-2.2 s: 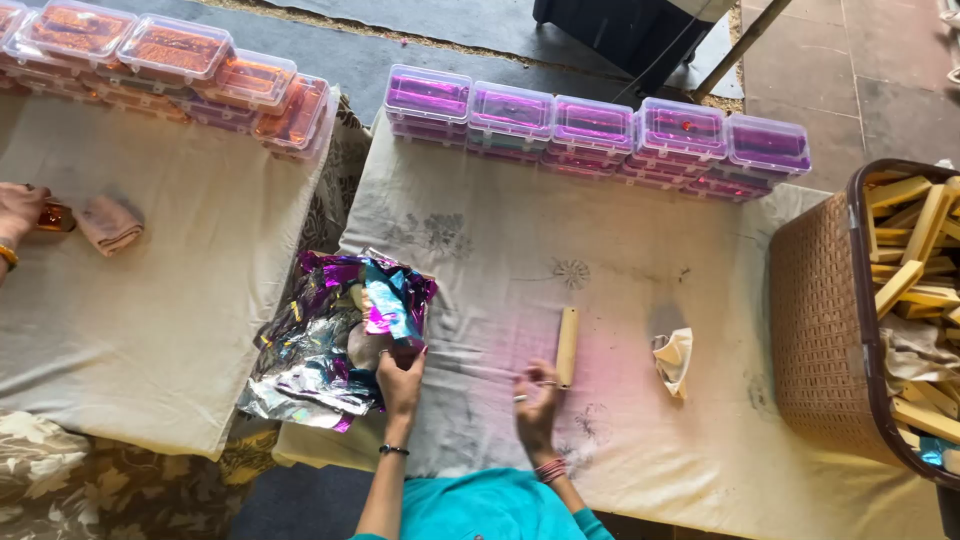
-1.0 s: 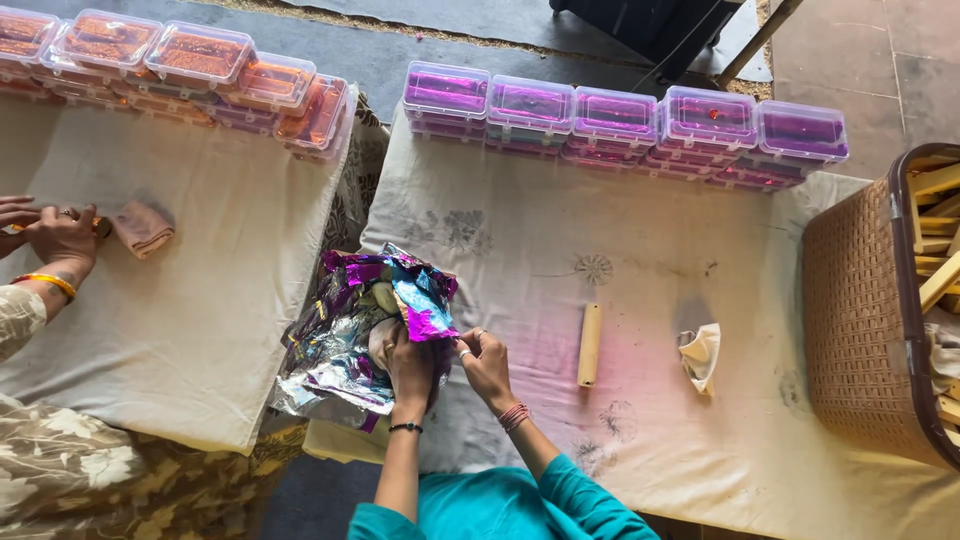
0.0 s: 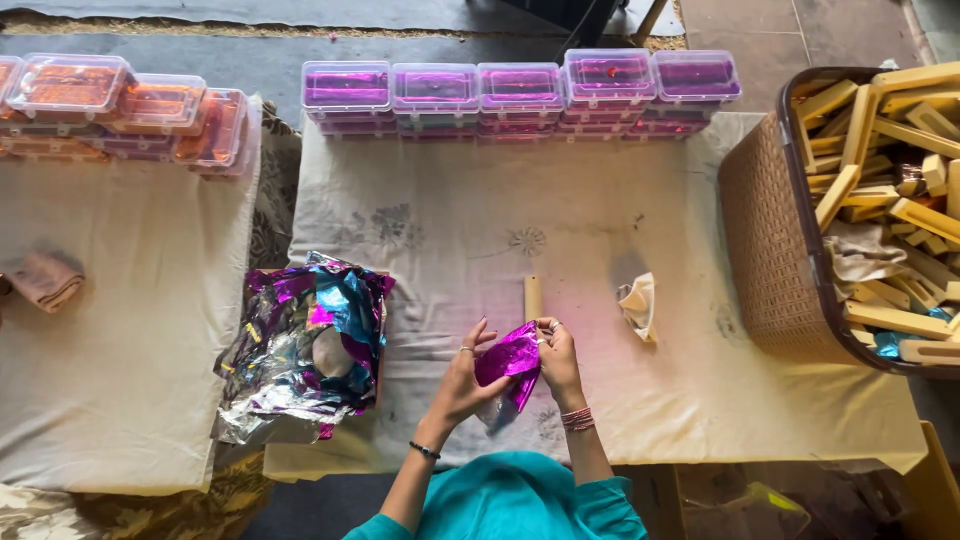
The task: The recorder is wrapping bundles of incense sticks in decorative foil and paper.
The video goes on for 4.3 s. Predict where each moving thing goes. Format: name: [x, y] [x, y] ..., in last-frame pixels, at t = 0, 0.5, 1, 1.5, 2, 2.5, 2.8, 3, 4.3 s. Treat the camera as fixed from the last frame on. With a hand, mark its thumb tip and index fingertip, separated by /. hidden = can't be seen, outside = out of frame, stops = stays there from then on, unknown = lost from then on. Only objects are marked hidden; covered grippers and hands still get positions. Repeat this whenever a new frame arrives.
magenta and silver foil sheet: [509, 368] [550, 368] [556, 360] [521, 338] [511, 344] [508, 334] [509, 333] [521, 313] [535, 278]
slotted wooden incense holder: [533, 300] [533, 300] [533, 300] [533, 300] [533, 300] [528, 296] [550, 297] [580, 292] [535, 311]
left hand: [510, 382]/[482, 318] [520, 333]/[522, 329] [514, 304]/[517, 304] [507, 272]/[501, 270] [514, 303]/[506, 290] [528, 326]/[511, 302] [539, 326]/[522, 292] [549, 309]/[535, 272] [525, 322]/[523, 295]
right hand: [532, 328]/[528, 324] [569, 332]/[583, 316] [588, 341]/[578, 333] [549, 344]/[563, 363] [542, 355]/[559, 370] [523, 302]/[552, 286] [551, 284]/[558, 284] [581, 283]/[583, 273] [573, 314]/[561, 291]

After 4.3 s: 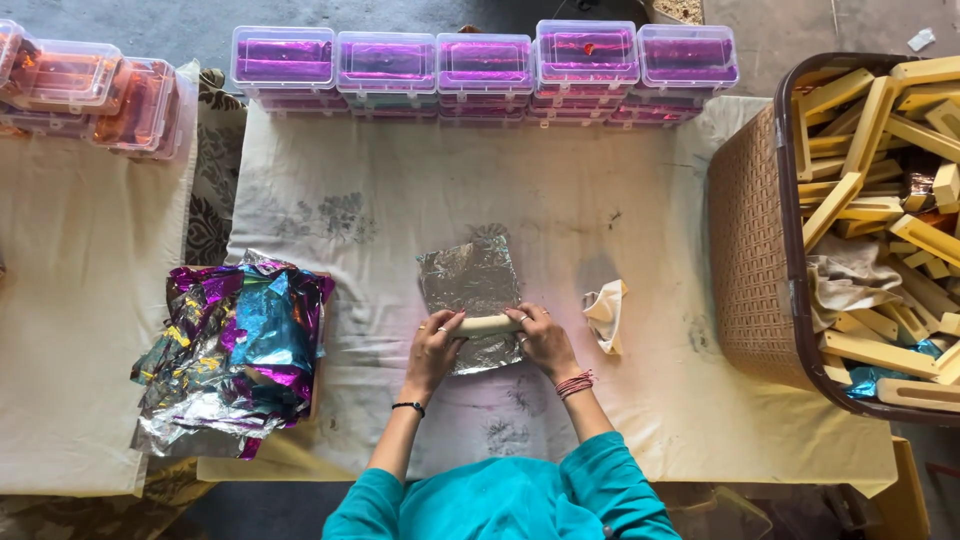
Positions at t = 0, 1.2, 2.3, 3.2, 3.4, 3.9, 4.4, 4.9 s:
left hand: [465, 341]/[463, 313] [462, 302]/[453, 280] [470, 365]/[455, 327] [457, 311]/[455, 308] [453, 307]/[453, 304] [456, 308]/[436, 284] [446, 320]/[452, 303] [474, 337]/[472, 319]
right hand: [518, 335]/[507, 311] [524, 333]/[519, 311] [513, 331]/[507, 312] [509, 322]/[511, 305] [510, 325]/[514, 310] [504, 313]/[501, 300] [494, 338]/[482, 317] [495, 337]/[493, 318]

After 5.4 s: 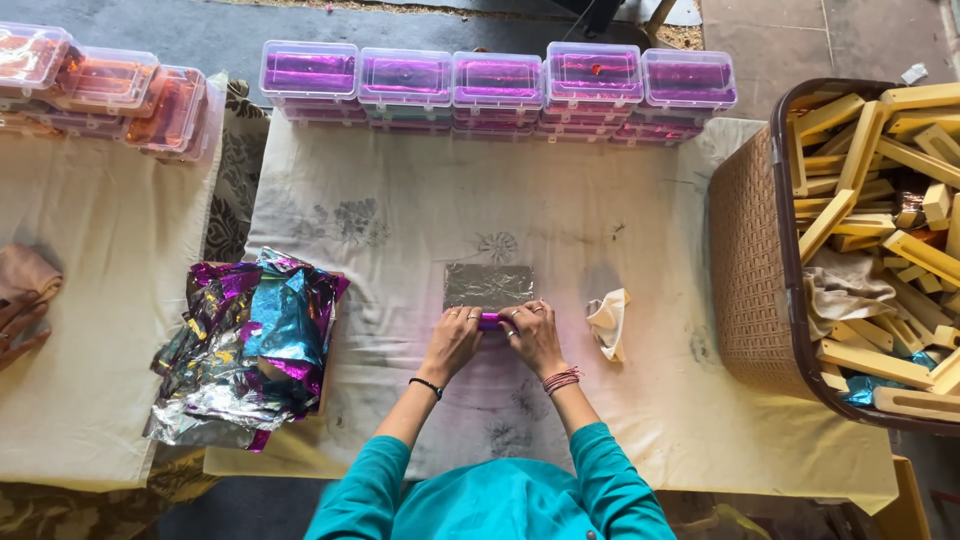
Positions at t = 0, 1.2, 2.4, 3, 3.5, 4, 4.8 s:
magenta and silver foil sheet: [489, 303] [488, 312] [495, 308] [494, 307] [498, 312] [500, 329] [494, 338]
left hand: [482, 333]/[481, 310] [469, 321]/[474, 306] [473, 310]/[479, 296] [479, 316]/[479, 293] [474, 313]/[480, 298] [478, 334]/[477, 324] [474, 341]/[475, 330]
right hand: [502, 325]/[502, 314] [498, 318]/[511, 308] [510, 316]/[511, 300] [509, 320]/[514, 303] [510, 323]/[514, 309] [513, 334]/[519, 319] [510, 348]/[512, 329]

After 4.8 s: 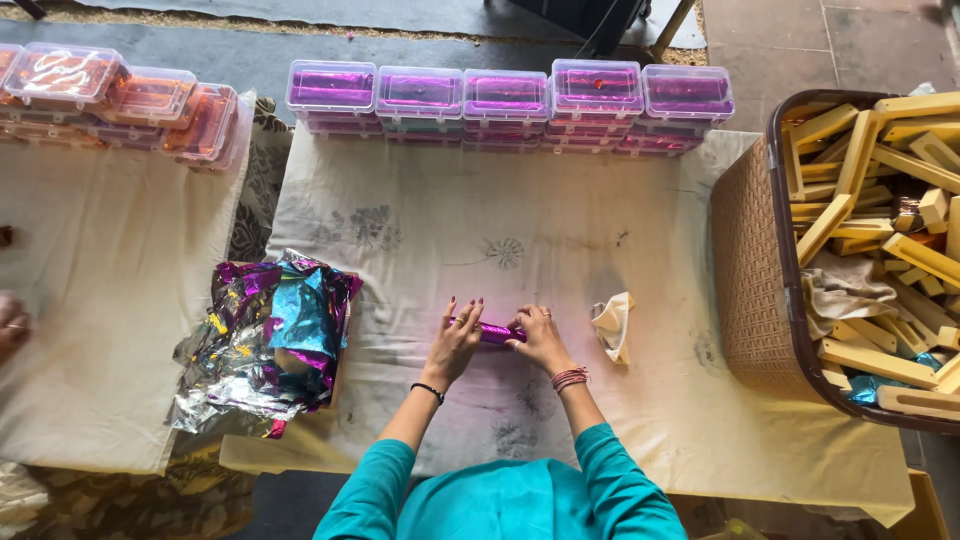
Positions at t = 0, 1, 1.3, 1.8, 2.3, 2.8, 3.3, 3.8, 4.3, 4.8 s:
magenta and silver foil sheet: [494, 333] [491, 337] [491, 336] [407, 292] [394, 296] stops
left hand: [474, 334]/[475, 324] [466, 345]/[473, 325] [458, 342]/[470, 324] [409, 319]/[403, 312] [390, 322]/[382, 319] [370, 331]/[367, 328] [393, 350]/[383, 316] [471, 377]/[486, 363] [472, 365]/[476, 383] [494, 369]/[514, 373]
right hand: [509, 342]/[511, 324] [519, 347]/[520, 329] [519, 346]/[521, 329] [547, 341]/[555, 325] [548, 343]/[552, 331] [547, 344]/[550, 332] [547, 345]/[550, 334] [554, 358]/[559, 346] [557, 369]/[560, 361] [801, 262]/[799, 255]

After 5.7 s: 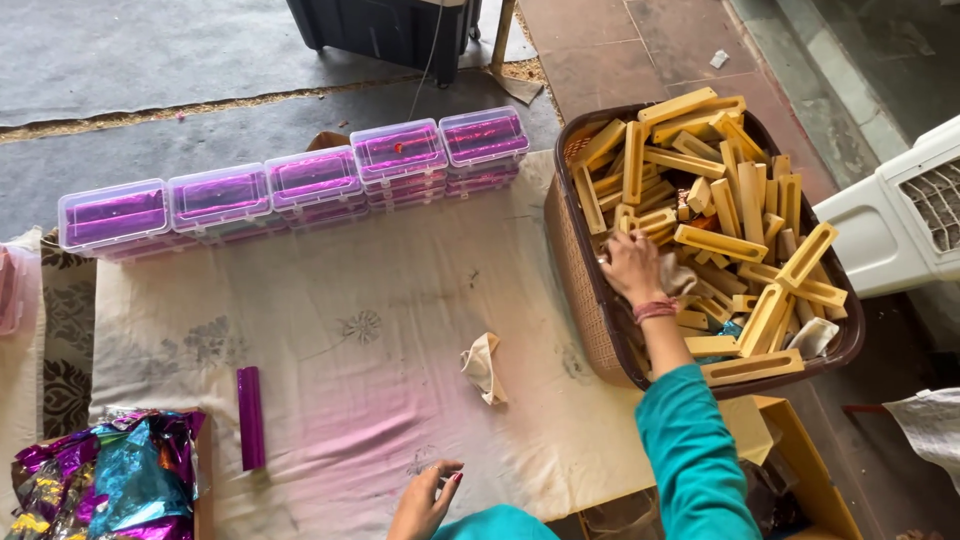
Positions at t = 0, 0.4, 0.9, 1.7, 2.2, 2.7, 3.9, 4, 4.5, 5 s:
slotted wooden incense holder: hidden hidden hidden hidden hidden [535, 382] [466, 431] [467, 434] [468, 438] [457, 455]
left hand: [457, 476]/[456, 466] [457, 476]/[456, 463] [455, 475]/[449, 458] [458, 487]/[456, 470] [451, 486]/[449, 467] [534, 414]/[511, 369] [462, 453]/[457, 436] [465, 456]/[460, 439] [458, 465]/[459, 442] [454, 483]/[454, 463]
right hand: [606, 255]/[611, 246] [647, 235]/[659, 243] [613, 205]/[600, 184] [706, 239]/[709, 230] [709, 237]/[739, 214] [566, 345]/[557, 335] [737, 180]/[770, 168] [728, 189]/[755, 174] [692, 236]/[693, 216] [602, 294]/[620, 264]

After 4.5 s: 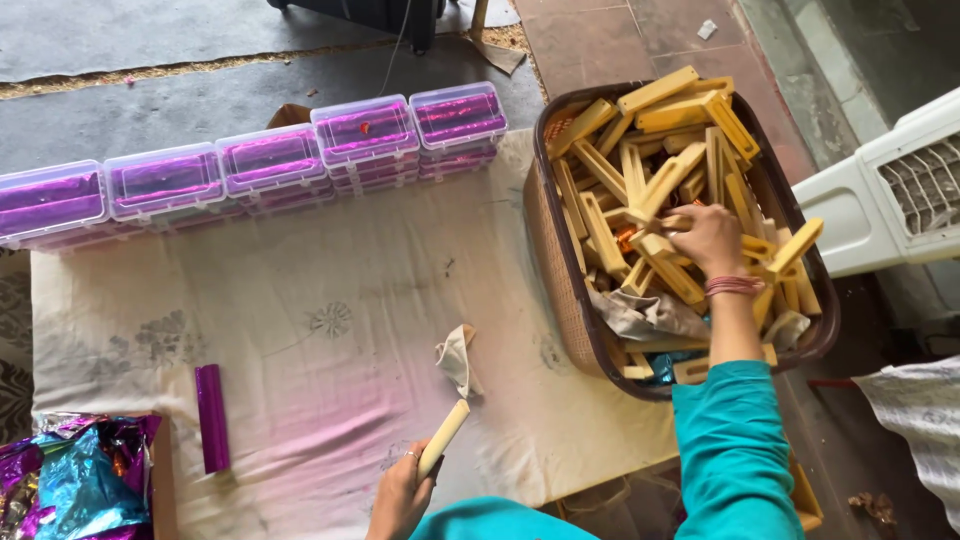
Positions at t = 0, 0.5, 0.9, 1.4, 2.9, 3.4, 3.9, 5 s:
slotted wooden incense holder: [442, 438] [431, 457] [361, 466] [283, 488] [287, 475] [275, 419] [281, 438] [280, 446]
slotted wooden incense holder: hidden [659, 268] [381, 438] [367, 441] hidden [324, 509] stops
small cream wiping cloth: [454, 359] [454, 359] [454, 359] [454, 359] [339, 418] [363, 356] [317, 381] [363, 357]
left hand: [432, 466]/[433, 443] [427, 486]/[427, 465] [365, 497]/[373, 470] [292, 511]/[295, 484] [256, 473]/[301, 450] [232, 431]/[279, 407] [238, 429]/[299, 424] [243, 446]/[262, 431]
right hand: [672, 231]/[674, 210] [579, 299]/[598, 268] [391, 492]/[390, 477] [381, 467]/[379, 449] [310, 459]/[299, 449] [357, 402]/[345, 368] [272, 444]/[244, 434] [297, 408]/[301, 410]

